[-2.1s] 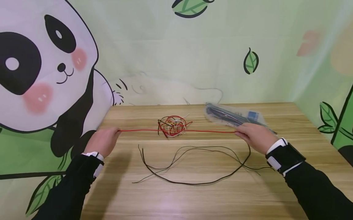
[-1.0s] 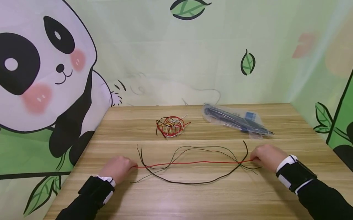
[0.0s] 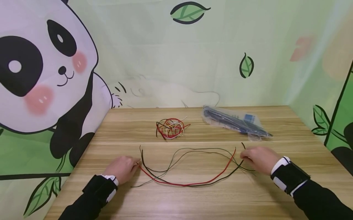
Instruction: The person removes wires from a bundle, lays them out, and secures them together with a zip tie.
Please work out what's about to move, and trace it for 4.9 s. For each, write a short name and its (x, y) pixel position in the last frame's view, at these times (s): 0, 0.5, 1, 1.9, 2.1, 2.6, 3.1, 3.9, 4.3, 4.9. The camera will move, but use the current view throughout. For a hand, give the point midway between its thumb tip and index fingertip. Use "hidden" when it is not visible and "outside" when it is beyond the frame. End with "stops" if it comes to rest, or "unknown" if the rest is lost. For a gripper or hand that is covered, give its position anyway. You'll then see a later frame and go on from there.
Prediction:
cream-white wire: hidden hidden hidden (201, 129) (200, 127) (201, 138) (197, 149) (199, 160) (197, 166) (202, 171)
left hand: (140, 161) (167, 129) (180, 129) (167, 132) (180, 124) (189, 135) (164, 147) (156, 159) (159, 161) (166, 164)
right hand: (235, 156) (191, 136) (180, 132) (208, 133) (207, 131) (208, 139) (223, 149) (235, 156) (229, 160) (226, 164)

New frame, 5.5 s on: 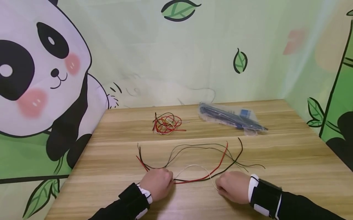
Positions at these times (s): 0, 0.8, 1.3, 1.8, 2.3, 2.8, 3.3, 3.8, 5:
cream-white wire: (199, 166) (213, 173) (214, 161) (194, 150) (187, 148) (190, 148) (191, 153) (191, 172) (188, 172)
left hand: (169, 176) (179, 159) (172, 153) (157, 149) (147, 147) (154, 154) (154, 156) (160, 159) (169, 131)
right hand: (215, 186) (188, 162) (195, 158) (208, 148) (221, 142) (222, 139) (223, 145) (224, 148) (173, 129)

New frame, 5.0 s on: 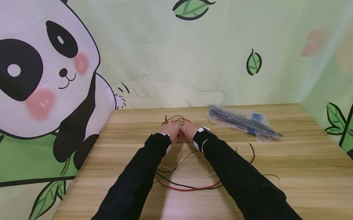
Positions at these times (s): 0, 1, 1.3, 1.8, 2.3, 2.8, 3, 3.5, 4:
tangled bundle of wires: (176, 122) (182, 128) (178, 122) (167, 119) stops
long red wire: hidden (195, 128) (202, 122) (225, 124) (231, 135) (212, 146) (208, 154) (203, 170) (203, 181)
left hand: (177, 134) (175, 135) (174, 133) (171, 131) (160, 136) (134, 146) (132, 151) (132, 163) (139, 155)
right hand: (180, 131) (204, 124) (214, 118) (260, 118) (287, 135) (287, 148) (281, 153) (266, 159) (259, 154)

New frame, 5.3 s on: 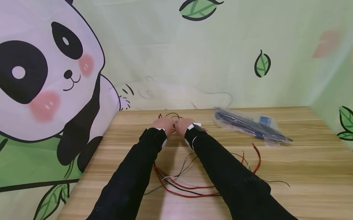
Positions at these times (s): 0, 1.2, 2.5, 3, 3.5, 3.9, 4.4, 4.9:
tangled bundle of wires: (172, 118) (178, 132) stops
thin yellow wire: hidden (214, 128) (263, 128) (261, 124) (237, 140) (232, 154) (227, 172) (227, 167)
left hand: (169, 127) (173, 129) (175, 117) (160, 110) (133, 128) (129, 144) (134, 162) (139, 168)
right hand: (176, 126) (224, 123) (321, 133) (330, 133) (316, 138) (313, 144) (293, 156) (281, 163)

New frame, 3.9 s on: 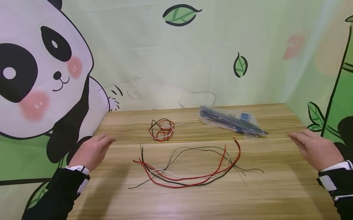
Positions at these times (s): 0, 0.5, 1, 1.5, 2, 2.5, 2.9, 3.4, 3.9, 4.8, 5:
tangled bundle of wires: (162, 130) (162, 130) (162, 130) (162, 130) (162, 130) (167, 129) (164, 125) (165, 130) (156, 136) stops
thin yellow wire: (201, 139) (200, 156) (198, 149) (195, 147) stops
long white wire: hidden hidden hidden hidden hidden hidden hidden (169, 127) (170, 122) (187, 115) (190, 116)
left hand: (117, 141) (123, 158) (129, 164) (148, 161) (158, 132) (165, 130) (167, 131) (160, 129) (147, 126) (138, 120) (133, 118)
right hand: (279, 134) (266, 147) (257, 153) (249, 151) (199, 133) (171, 128) (172, 127) (174, 126) (185, 118) (228, 113) (235, 118)

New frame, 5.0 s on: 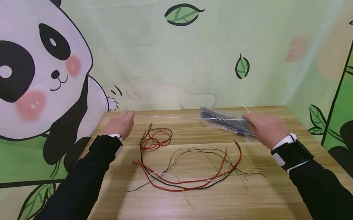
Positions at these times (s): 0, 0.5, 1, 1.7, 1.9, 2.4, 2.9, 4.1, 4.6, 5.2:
tangled bundle of wires: (156, 138) (156, 138) (156, 138) (156, 138) (156, 138) (156, 138) (156, 138) (164, 130) (166, 131) (170, 130)
long white wire: (190, 118) (191, 141) (194, 163) (194, 162) (194, 162) (189, 171) stops
left hand: (133, 118) (124, 138) (135, 158) (138, 158) (139, 158) (139, 158) (142, 143) (163, 141) (165, 137) (157, 133)
right hand: (237, 120) (251, 138) (246, 157) (245, 159) (244, 159) (244, 156) (221, 140) (169, 140) (170, 137) (180, 132)

